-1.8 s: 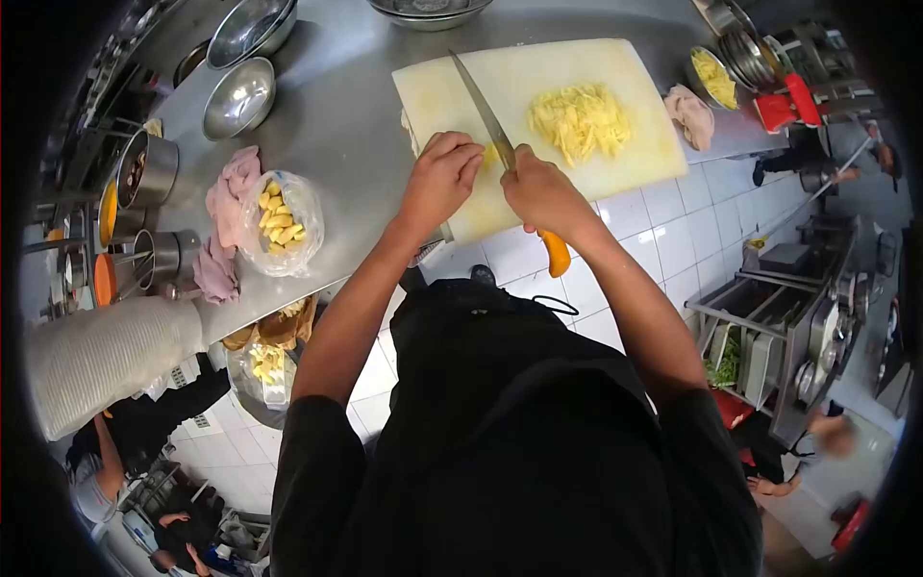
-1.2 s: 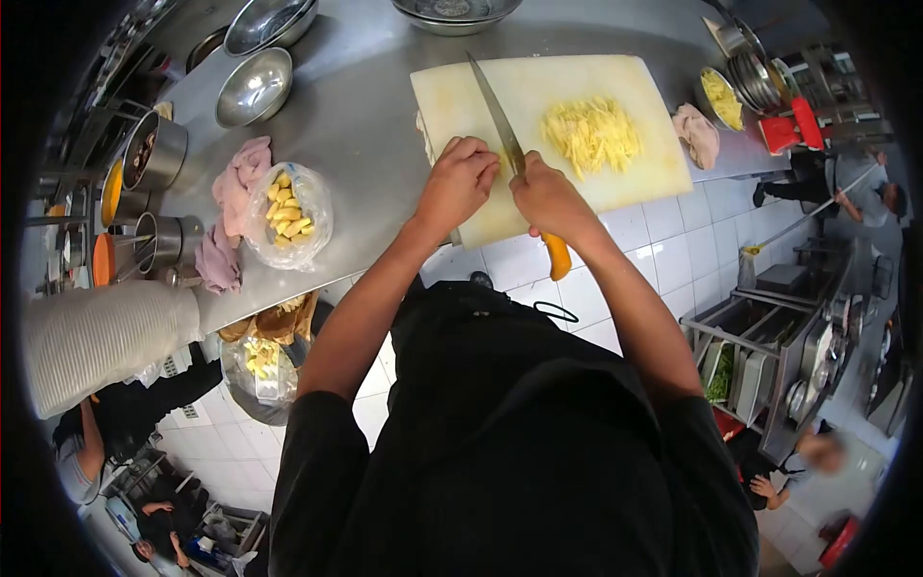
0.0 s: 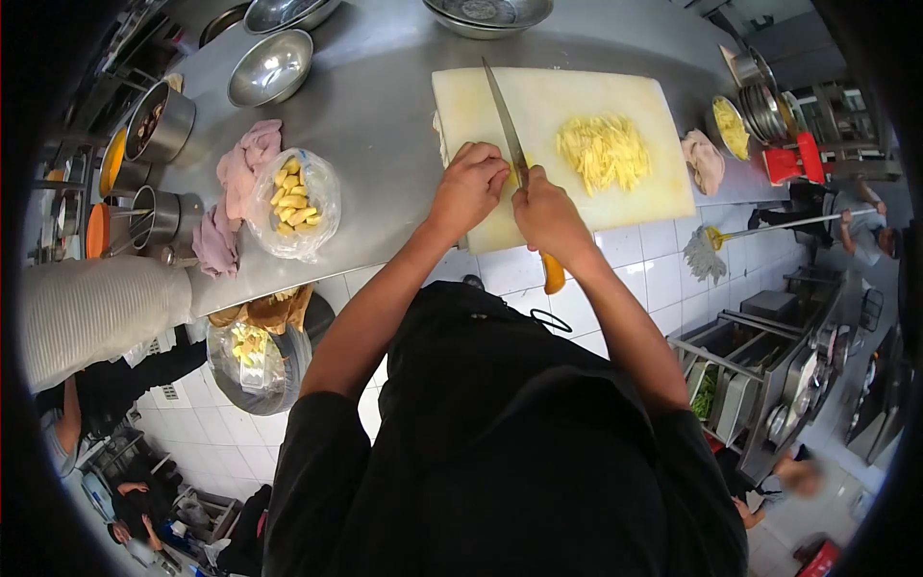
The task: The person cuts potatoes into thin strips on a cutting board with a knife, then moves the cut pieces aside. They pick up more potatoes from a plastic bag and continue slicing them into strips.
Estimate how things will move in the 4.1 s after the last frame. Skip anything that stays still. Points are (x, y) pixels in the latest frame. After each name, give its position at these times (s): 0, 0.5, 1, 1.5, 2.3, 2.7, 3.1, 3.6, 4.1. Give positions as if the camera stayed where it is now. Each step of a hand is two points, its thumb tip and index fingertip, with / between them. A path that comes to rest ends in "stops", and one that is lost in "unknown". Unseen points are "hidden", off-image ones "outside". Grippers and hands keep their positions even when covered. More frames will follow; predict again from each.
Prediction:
peeled potato piece: (513, 172) (513, 173) (512, 173) hidden hidden (515, 172) (515, 171) (510, 175) (537, 167)
left hand: (502, 175)/(505, 171) (498, 173)/(505, 169) (499, 173)/(505, 168) (499, 172)/(503, 167) (500, 172)/(506, 165) (503, 170)/(506, 163) (500, 169)/(501, 161) (502, 169)/(503, 164) (486, 167)/(487, 162)

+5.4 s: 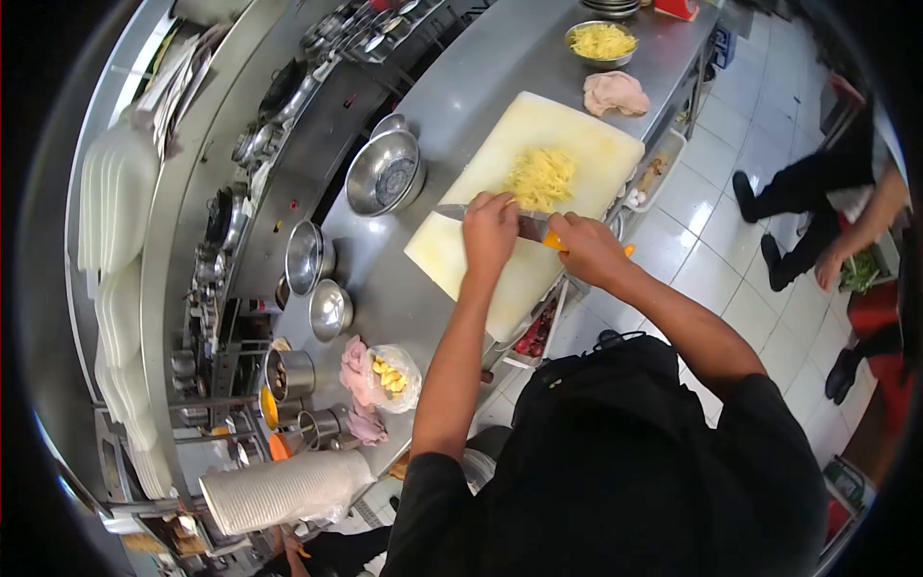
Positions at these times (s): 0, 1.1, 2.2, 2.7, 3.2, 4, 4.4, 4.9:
orange-handled kitchen knife: (531, 228) (546, 227) (562, 292) (541, 288) (480, 280) (465, 278) stops
left hand: (512, 205)/(509, 194) (487, 188)/(484, 184) (476, 279)/(477, 284) (472, 293)/(466, 288) (465, 285)/(460, 284) stops
right hand: (565, 246)/(559, 229) (580, 253)/(575, 233) (594, 318)/(587, 292) (561, 310)/(558, 285) (490, 292)/(478, 262) (477, 293)/(464, 260) stops

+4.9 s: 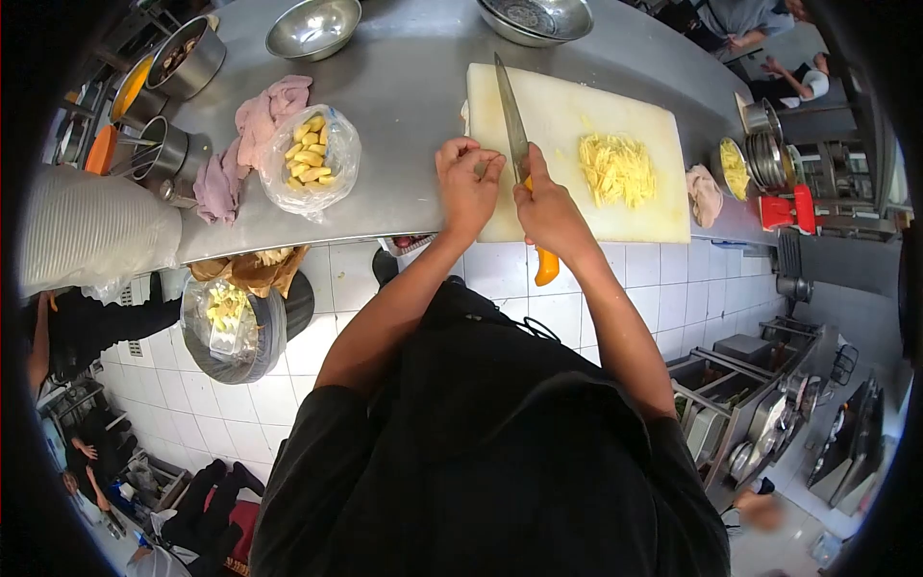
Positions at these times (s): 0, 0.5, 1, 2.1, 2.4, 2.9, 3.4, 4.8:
orange-handled kitchen knife: (522, 166) (519, 160) (521, 199) (648, 232) (665, 226) (680, 228) (559, 200) (552, 183)
left hand: (500, 161)/(495, 159) (503, 163)/(499, 160) (472, 158)/(471, 154) (632, 225)/(637, 214) (650, 234)/(659, 228) (613, 191)/(620, 187) (433, 217)/(432, 197) (325, 121)/(318, 113)
right hand: (520, 189)/(534, 152) (519, 184)/(534, 148) (522, 227)/(531, 186) (640, 269)/(638, 244) (653, 262)/(652, 239) (669, 252)/(671, 232) (570, 256)/(575, 221) (560, 240)/(564, 200)

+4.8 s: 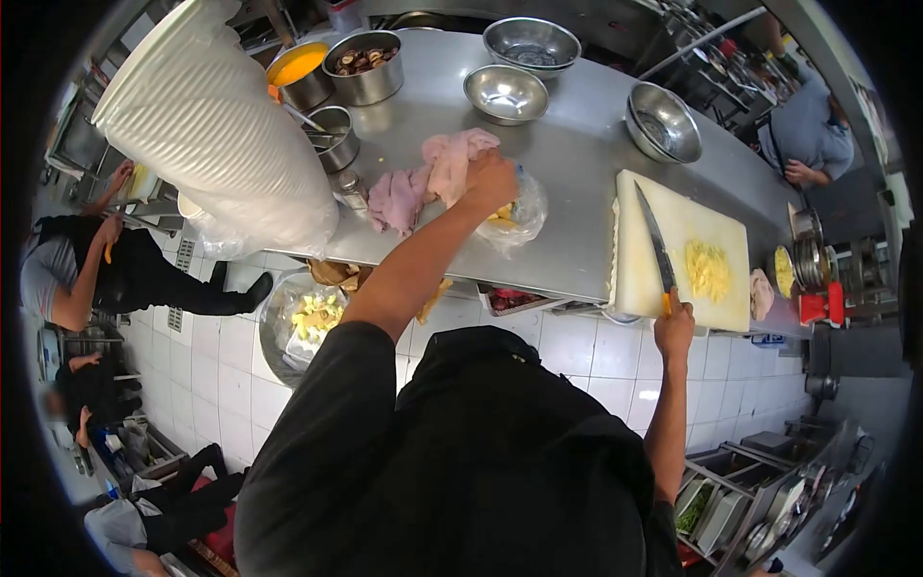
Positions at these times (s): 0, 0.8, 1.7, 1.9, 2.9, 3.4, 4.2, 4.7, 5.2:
orange-handled kitchen knife: (666, 274) (667, 274) (668, 269) (667, 269) (666, 277) (678, 288) (673, 306) stops
peeled potato piece: hidden hidden hidden hidden (519, 214) hidden hidden (663, 277) (662, 277)
left hand: (510, 182)/(502, 172) (498, 265)/(505, 245) (501, 242)/(512, 231) (504, 241)/(512, 230) (512, 210)/(509, 194) (637, 270)/(660, 264) (662, 278)/(664, 270) stops
right hand: (666, 318)/(672, 289) (666, 319)/(673, 288) (668, 320)/(677, 288) (670, 318)/(678, 287) (664, 324)/(669, 289) (678, 311)/(680, 290) (673, 324)/(674, 314) stops

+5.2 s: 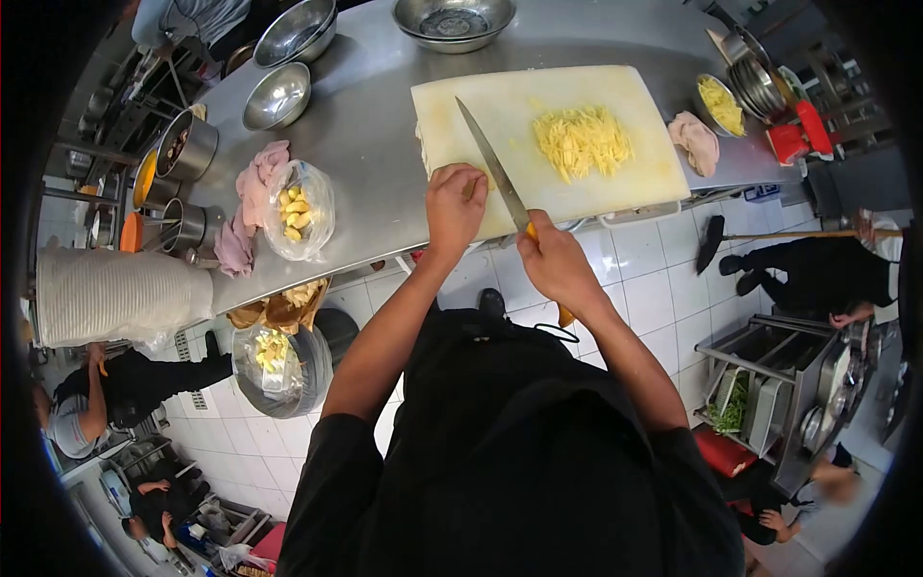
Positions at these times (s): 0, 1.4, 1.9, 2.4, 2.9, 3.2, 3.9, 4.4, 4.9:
orange-handled kitchen knife: (518, 212) (497, 185) (503, 194) (498, 184) stops
right hand: (523, 236)/(531, 223) (497, 203)/(509, 201) (507, 213)/(516, 213) (504, 203)/(511, 203) stops

